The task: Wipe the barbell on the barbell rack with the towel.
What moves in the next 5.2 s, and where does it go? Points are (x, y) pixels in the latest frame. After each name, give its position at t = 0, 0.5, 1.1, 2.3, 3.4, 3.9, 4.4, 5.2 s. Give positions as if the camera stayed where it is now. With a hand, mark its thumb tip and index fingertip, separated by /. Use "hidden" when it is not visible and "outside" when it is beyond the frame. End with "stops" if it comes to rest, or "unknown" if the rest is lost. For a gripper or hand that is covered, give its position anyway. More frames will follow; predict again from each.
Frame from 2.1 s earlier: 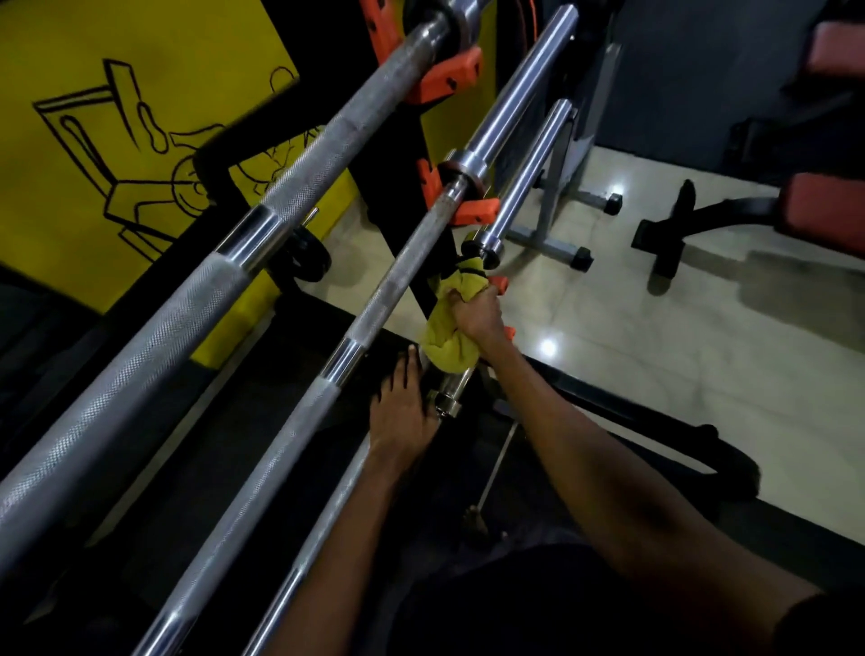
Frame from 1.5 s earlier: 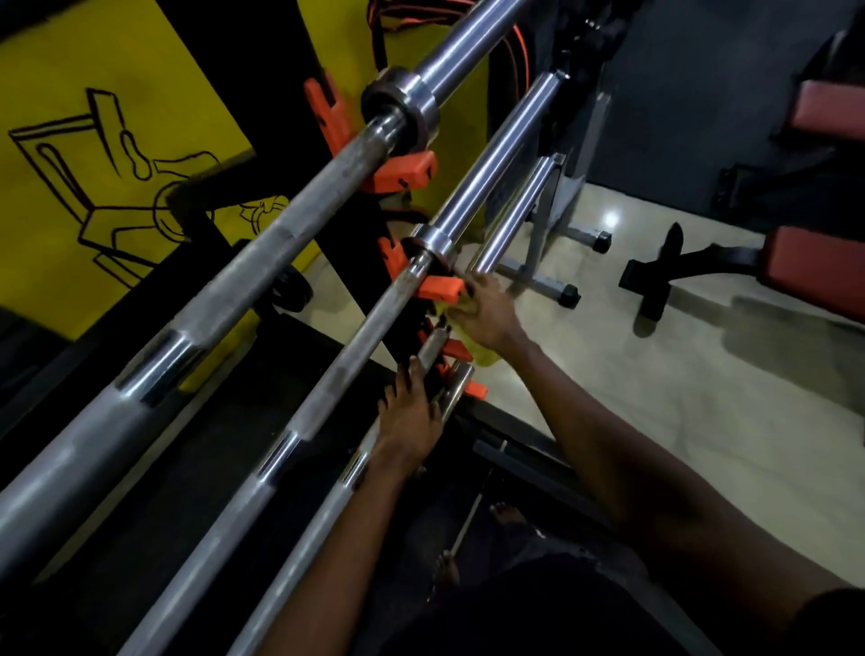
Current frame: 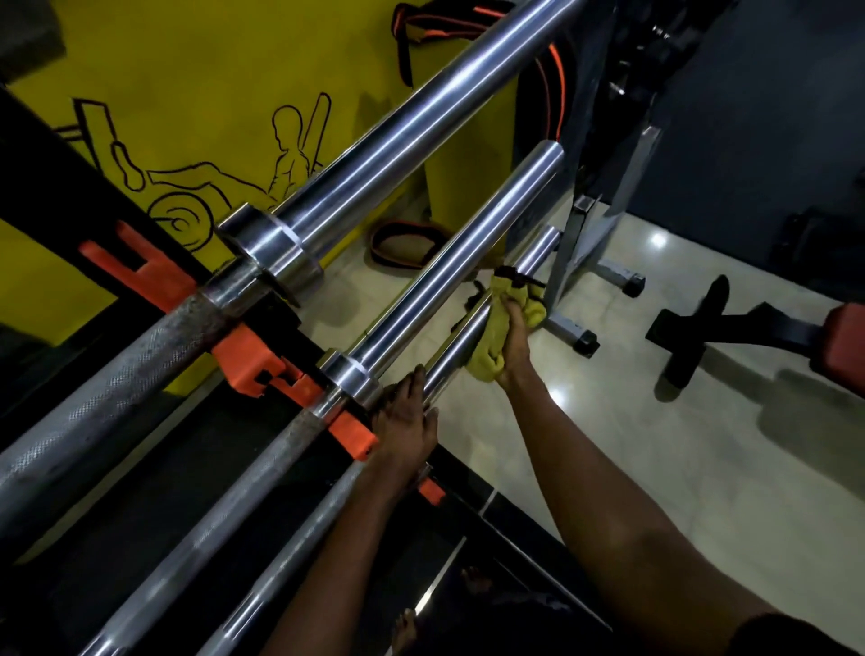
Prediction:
yellow towel: (501, 322) (472, 330) (533, 255) (448, 457) (374, 536) (355, 579) (320, 642) outside
left hand: (433, 409)/(418, 370) (446, 389)/(423, 351) (447, 388)/(423, 354) (367, 565)/(369, 528) outside outside outside outside
right hand: (490, 298)/(474, 311) (444, 327)/(482, 282) (519, 244)/(550, 237) (430, 443)/(446, 435) (356, 535)/(403, 498) (329, 596)/(341, 533) outside/(292, 620) outside

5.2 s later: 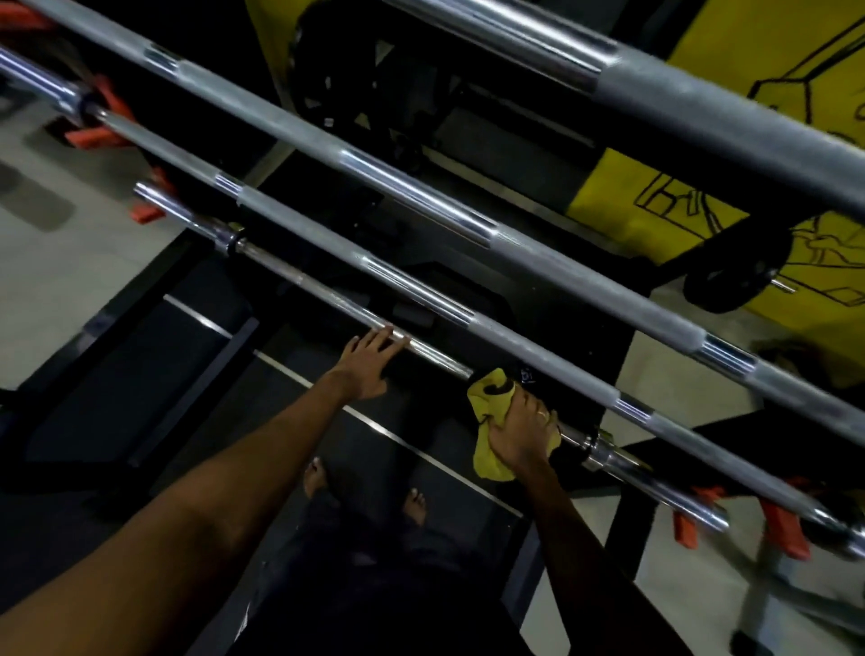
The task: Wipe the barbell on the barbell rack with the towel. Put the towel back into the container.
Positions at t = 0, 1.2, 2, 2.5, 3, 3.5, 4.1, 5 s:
yellow towel: (503, 423) (392, 352) (332, 313) (289, 289) (244, 252) (206, 232) (185, 218) (271, 378)
left hand: (379, 384)/(404, 335) (297, 309)/(315, 271) (246, 285)/(261, 247) (222, 282)/(236, 235) (182, 247)/(177, 215) (145, 253)/(133, 215) (144, 227)/(145, 195) (189, 285)/(217, 264)
right hand: (488, 422)/(514, 392) (380, 337)/(418, 331) (322, 298)/(351, 294) (281, 283)/(306, 269) (230, 238)/(247, 226) (184, 225)/(202, 203) (167, 214)/(180, 196) (253, 356)/(299, 349)

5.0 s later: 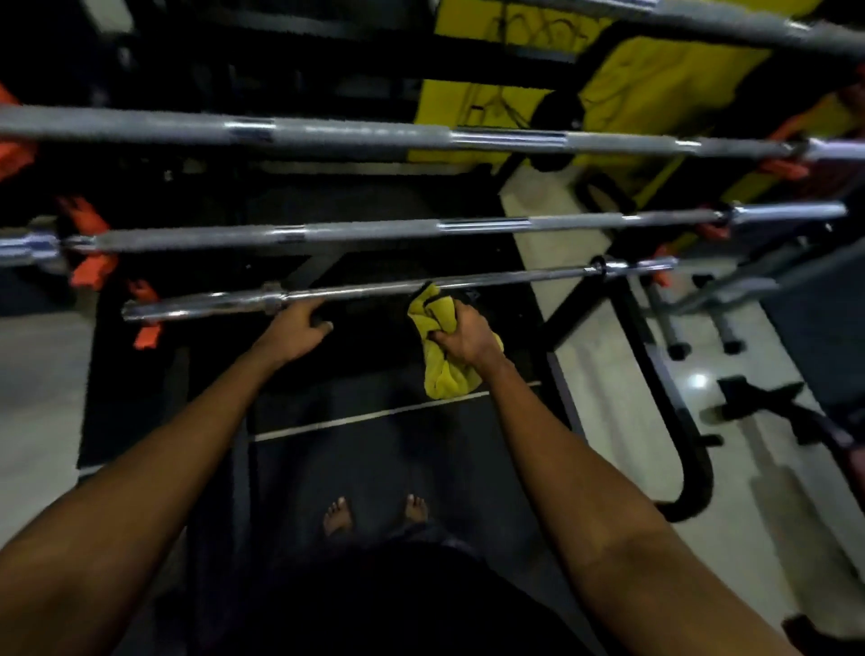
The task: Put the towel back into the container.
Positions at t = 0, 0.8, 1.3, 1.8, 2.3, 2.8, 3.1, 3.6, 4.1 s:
yellow towel: (446, 345) outside outside outside outside outside outside outside outside
left hand: (329, 328)/(328, 302) (828, 516)/(829, 486) outside outside outside outside outside outside outside
right hand: (427, 337)/(442, 316) outside outside outside outside outside outside outside unknown

